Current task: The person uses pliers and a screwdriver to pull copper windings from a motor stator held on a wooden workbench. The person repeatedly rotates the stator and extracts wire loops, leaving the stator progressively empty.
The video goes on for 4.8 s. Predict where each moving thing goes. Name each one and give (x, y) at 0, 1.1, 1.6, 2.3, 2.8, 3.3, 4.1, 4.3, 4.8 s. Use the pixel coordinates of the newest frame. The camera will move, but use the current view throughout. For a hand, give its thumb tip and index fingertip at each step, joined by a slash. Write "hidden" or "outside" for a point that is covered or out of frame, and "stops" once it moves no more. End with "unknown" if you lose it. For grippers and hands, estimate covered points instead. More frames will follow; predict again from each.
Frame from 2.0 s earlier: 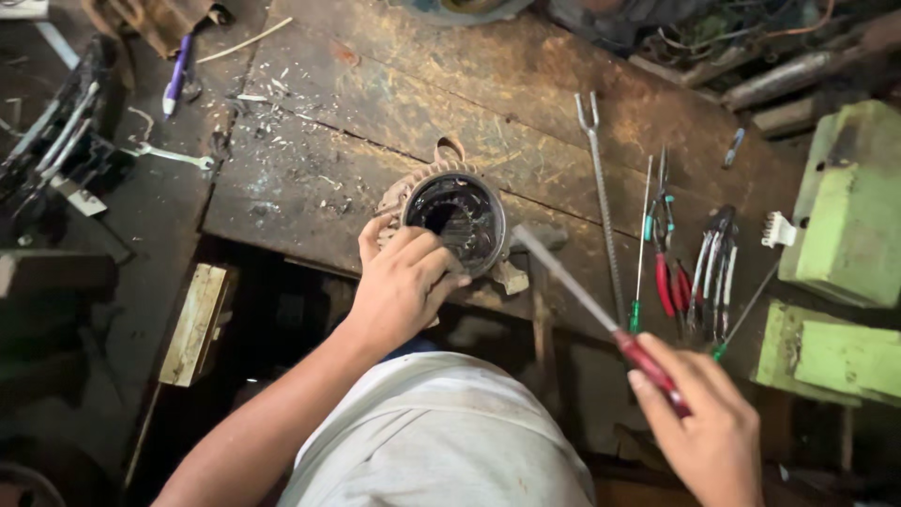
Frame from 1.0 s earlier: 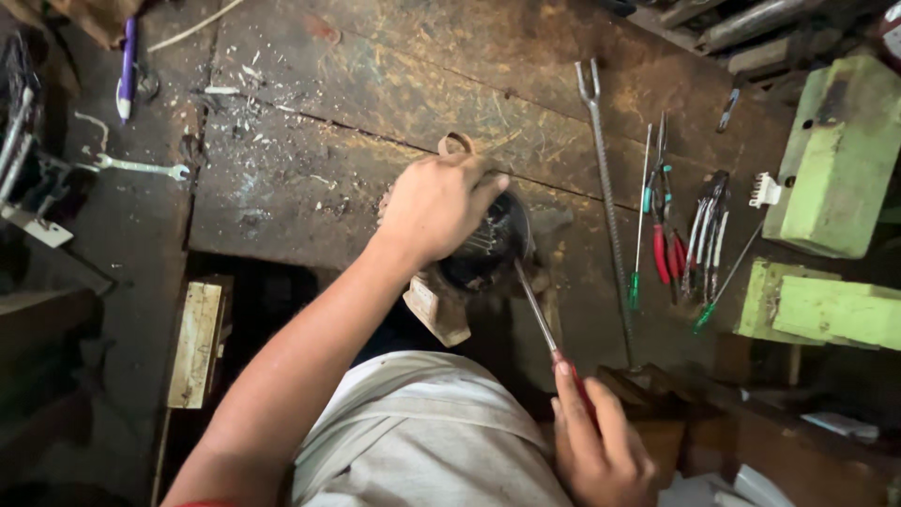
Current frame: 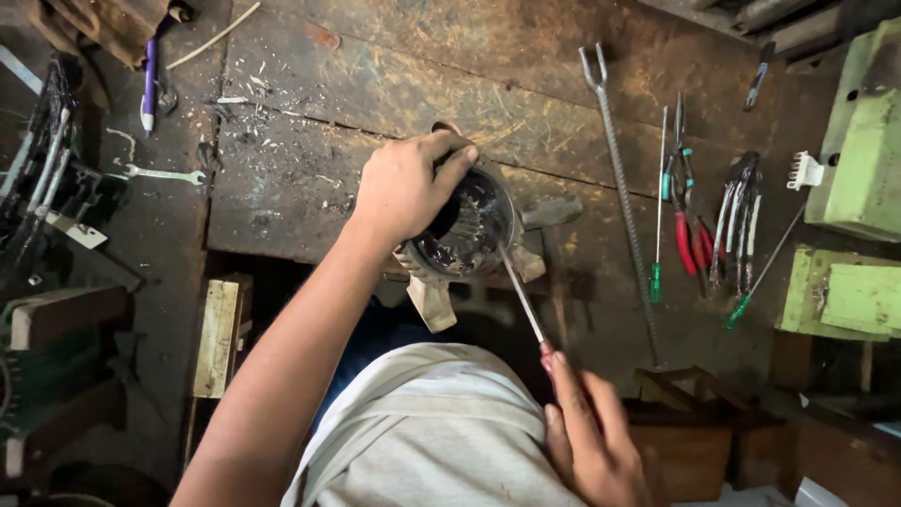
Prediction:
finned motor stator housing: (456, 225) (466, 220) (484, 230) (471, 231) (454, 231) (449, 226) (439, 227) stops
red-handled flat screwdriver: (543, 342) (618, 342) (608, 217) stops
large red-handled cutting pliers: (734, 218) (734, 218) (734, 218) (747, 240) (539, 289) (501, 267) (500, 272) (499, 269) (501, 279)
left hand: (474, 155)/(460, 154) (544, 235)/(486, 153) (520, 203)/(490, 171) (438, 243)/(424, 213) (475, 215)/(464, 200) (454, 246)/(442, 218) (511, 337)/(535, 315) (512, 336)/(530, 317) (502, 341)/(523, 327)
right hand: (550, 410)/(560, 360) (613, 359)/(634, 336) (713, 254)/(717, 245) (732, 292)/(745, 262) (577, 348)/(578, 315) (541, 317)/(538, 278) (503, 370)/(489, 364) (496, 366)/(487, 360) (490, 377)/(477, 375)

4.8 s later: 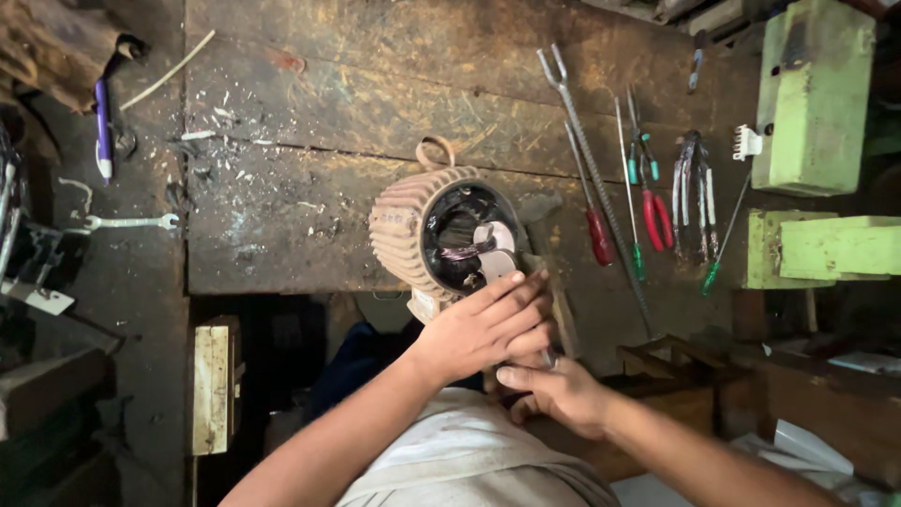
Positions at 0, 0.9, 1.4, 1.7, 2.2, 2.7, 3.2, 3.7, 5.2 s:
finned motor stator housing: (450, 237) (464, 228) (457, 231) (458, 227) (455, 228) (452, 225) (458, 234) (469, 233) (457, 232)
red-handled flat screwdriver: (588, 201) (588, 201) (588, 201) (588, 201) (588, 201) (588, 201) (588, 201) (588, 201) (624, 324)
large red-handled cutting pliers: (504, 276) (503, 278) (511, 274) (511, 292) (504, 288) (484, 285) (557, 305) (604, 224) (573, 229)
left hand: (520, 336)/(540, 320) (494, 278)/(469, 216) (481, 273)/(450, 246) (477, 281)/(449, 250) (478, 282)/(443, 255) (470, 258)/(434, 259) (469, 251)/(445, 240) (470, 222)/(433, 182) (481, 158)/(457, 144)
right hand: (512, 373)/(497, 374) (516, 332)/(537, 305) (536, 315)/(546, 322) (554, 344)/(501, 328) (555, 349)/(480, 323) (489, 360)/(483, 347) (574, 348)/(554, 340) (587, 236)/(605, 207) (658, 369)/(661, 327)

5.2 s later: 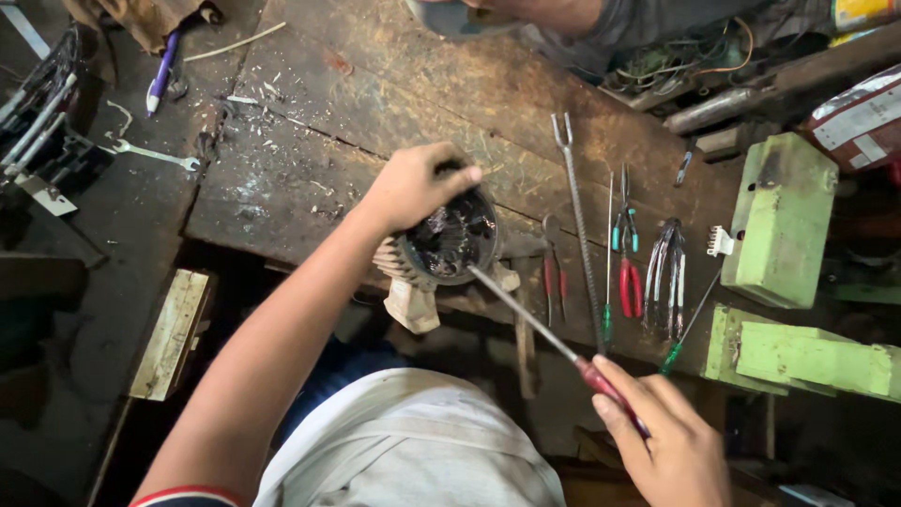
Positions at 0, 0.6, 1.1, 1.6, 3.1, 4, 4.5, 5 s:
red-handled flat screwdriver: (577, 361) (539, 312) (549, 326) (553, 359) (583, 265) stops
large red-handled cutting pliers: (552, 268) (552, 268) (552, 268) (552, 268) (564, 263) (515, 293) (482, 266) (477, 267)
left hand: (480, 173)/(462, 161) (477, 180)/(456, 167) (472, 182)/(459, 172) (477, 182)/(462, 173) (461, 245)/(435, 169) (437, 256)/(426, 233) (490, 329)/(537, 299) (513, 345)/(528, 316)
right hand: (598, 401)/(608, 361) (576, 377)/(543, 315) (564, 369)/(560, 329) (566, 399)/(573, 363) (538, 284)/(549, 268) (535, 317)/(540, 281) (523, 331)/(534, 300) (500, 370)/(478, 376)

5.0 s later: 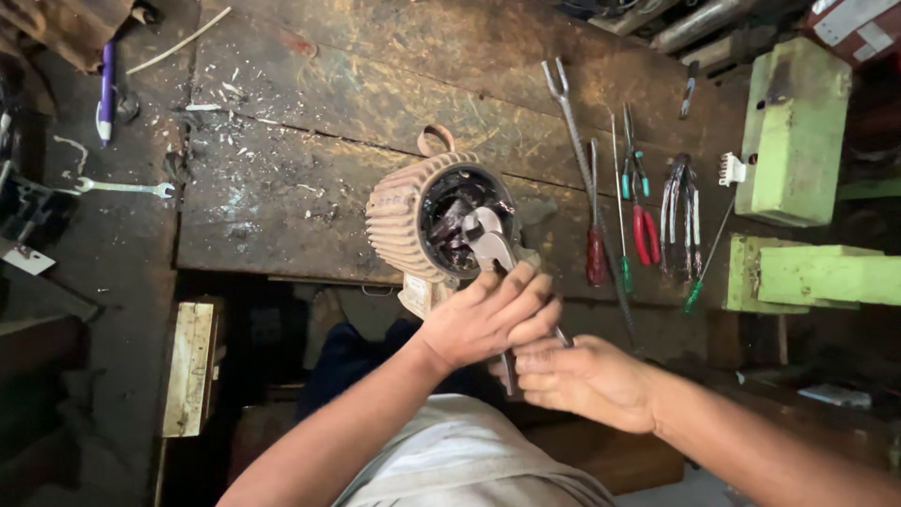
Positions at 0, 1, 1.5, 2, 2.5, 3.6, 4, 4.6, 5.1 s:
large red-handled cutting pliers: (498, 259) (506, 286) (514, 269) (516, 278) (513, 283) (468, 292) (490, 266) (506, 274) (543, 283)
left hand: (543, 326)/(556, 295) (475, 293)/(461, 228) (475, 287)/(462, 237) (468, 287)/(454, 244) (463, 287)/(447, 245) (448, 285)/(436, 248) (462, 276)/(442, 233) (480, 277)/(453, 235) (481, 269)/(445, 240)
right hand: (533, 354)/(510, 361) (518, 342)/(540, 314) (531, 319)/(566, 304) (561, 307)/(517, 316) (561, 323)/(505, 310) (490, 343)/(490, 300) (519, 296)/(528, 287) (539, 327)/(534, 314) (586, 322)/(601, 296)

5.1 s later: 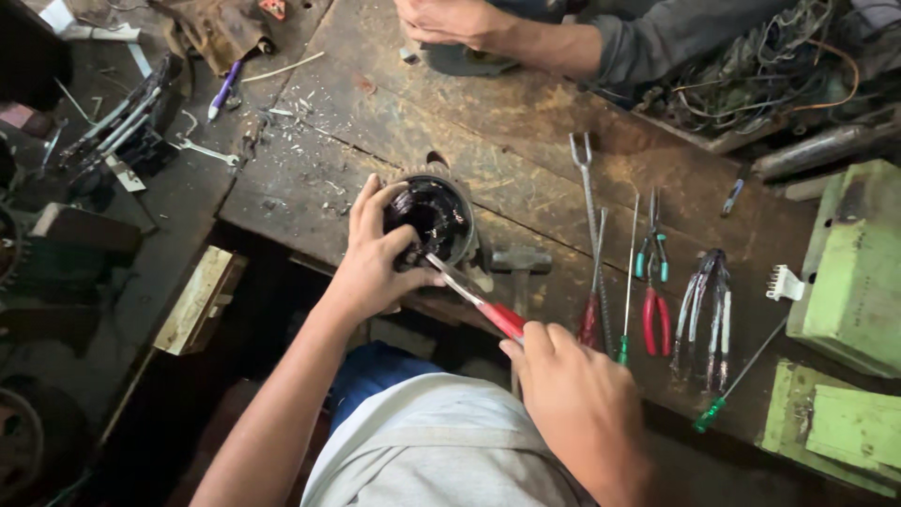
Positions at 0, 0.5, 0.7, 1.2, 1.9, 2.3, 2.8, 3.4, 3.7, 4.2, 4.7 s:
red-handled flat screwdriver: (595, 286) (595, 286) (595, 286) (595, 286) (565, 360) (488, 301) (502, 292) (458, 300) (459, 306) (441, 324) (427, 218)
large red-handled cutting pliers: (481, 304) (564, 243) (550, 248) (536, 242) stops
left hand: (438, 284)/(412, 248) (406, 218)/(388, 189) (399, 216)/(396, 177) (434, 248)/(462, 190) (448, 161)/(445, 148) (461, 190)/(452, 172) (459, 185)/(459, 175) (452, 182)/(454, 172) (446, 184)/(450, 172) (453, 185)/(452, 174) (452, 181)/(451, 162)
right hand: (508, 350)/(534, 333) (571, 270)/(579, 249) (543, 277)/(544, 247) (573, 325)/(592, 294) (582, 402)/(592, 360) (517, 366)/(489, 295) (512, 332)/(511, 302) (454, 334)/(460, 301) (460, 356)/(463, 304) (439, 374)/(449, 337) (444, 188)/(464, 172)

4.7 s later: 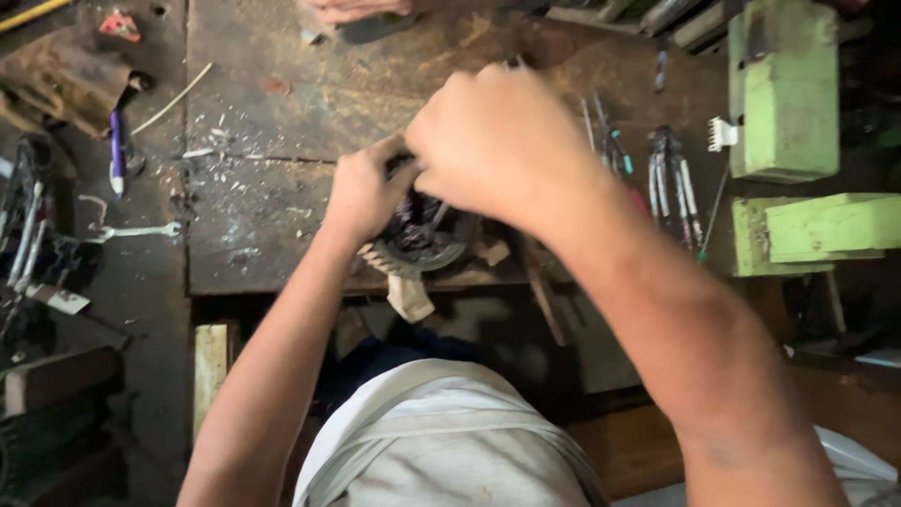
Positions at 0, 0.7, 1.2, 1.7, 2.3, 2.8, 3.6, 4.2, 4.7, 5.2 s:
finned motor stator housing: (417, 225) (427, 216) (422, 215) (402, 202) (402, 202) (407, 205) (413, 208) stops
red-handled flat screwdriver: (439, 211) (588, 212) (557, 182) stops
large red-handled cutting pliers: (511, 181) (511, 181) (511, 181) (500, 175) (596, 140) (602, 197) (589, 213) (576, 200) (553, 261) (510, 265)
left hand: (430, 159)/(417, 139) (424, 263)/(421, 228) (411, 309)/(393, 281) (456, 244)/(405, 201) (471, 218)/(393, 188) (473, 217)/(406, 203) (428, 220)/(359, 161) (421, 213)/(364, 168) (414, 203)/(367, 168) (419, 229)/(384, 196)
right hand: (449, 177)/(464, 154) (601, 237)/(612, 218) (535, 202)/(536, 190) (501, 181)/(502, 169) (609, 167)/(599, 161) (631, 241)/(619, 226) (623, 263)/(614, 248) (614, 250)/(604, 233) (583, 291)/(581, 266) (565, 292)/(560, 262)

